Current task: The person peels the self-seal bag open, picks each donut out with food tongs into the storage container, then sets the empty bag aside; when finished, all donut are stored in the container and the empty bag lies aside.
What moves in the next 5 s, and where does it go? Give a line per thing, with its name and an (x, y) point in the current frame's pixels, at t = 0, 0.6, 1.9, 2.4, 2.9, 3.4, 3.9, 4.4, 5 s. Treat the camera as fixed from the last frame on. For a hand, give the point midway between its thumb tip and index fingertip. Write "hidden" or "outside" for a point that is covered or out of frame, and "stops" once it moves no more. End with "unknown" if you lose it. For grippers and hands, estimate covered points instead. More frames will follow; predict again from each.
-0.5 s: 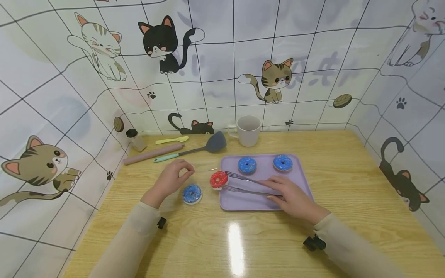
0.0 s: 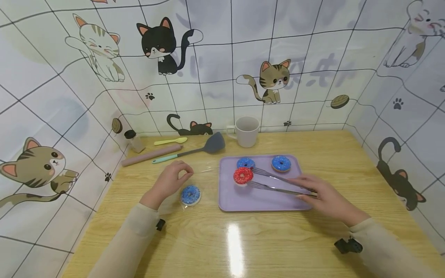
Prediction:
metal food tongs: (281, 184) (309, 187) (325, 191) (328, 191) (312, 185) (278, 182) (248, 182) (233, 186) (221, 189)
red sprinkled donut: (243, 176) (269, 179) (283, 187) stops
right hand: (296, 189) (324, 191) (341, 195) (343, 193) (323, 188) (289, 185) (259, 183) (243, 185) (235, 187)

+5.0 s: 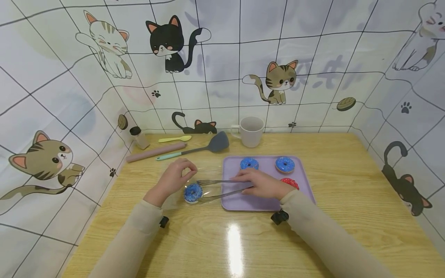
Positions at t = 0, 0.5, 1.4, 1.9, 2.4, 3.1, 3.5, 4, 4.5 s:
metal food tongs: (225, 188) (225, 189) (240, 184) (259, 184) (276, 189) (283, 191) (286, 192) (305, 181) (331, 173)
blue sprinkled donut: (193, 193) (193, 194) (206, 184) (225, 183) (239, 186) (247, 188) stops
left hand: (199, 172) (199, 173) (198, 173) (198, 173) (198, 173) (197, 174) (195, 175) (191, 178) (187, 181)
right hand: (238, 187) (238, 189) (252, 184) (275, 186) (292, 193) (299, 193) (300, 196) (317, 187) (342, 181)

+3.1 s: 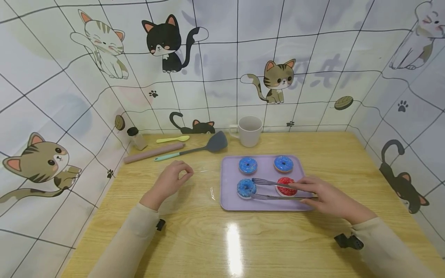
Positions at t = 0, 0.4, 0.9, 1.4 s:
metal food tongs: (282, 192) (284, 193) (304, 181) (330, 173)
left hand: (195, 175) (193, 176) (189, 179) (186, 182)
right hand: (297, 194) (299, 196) (316, 187) (341, 181)

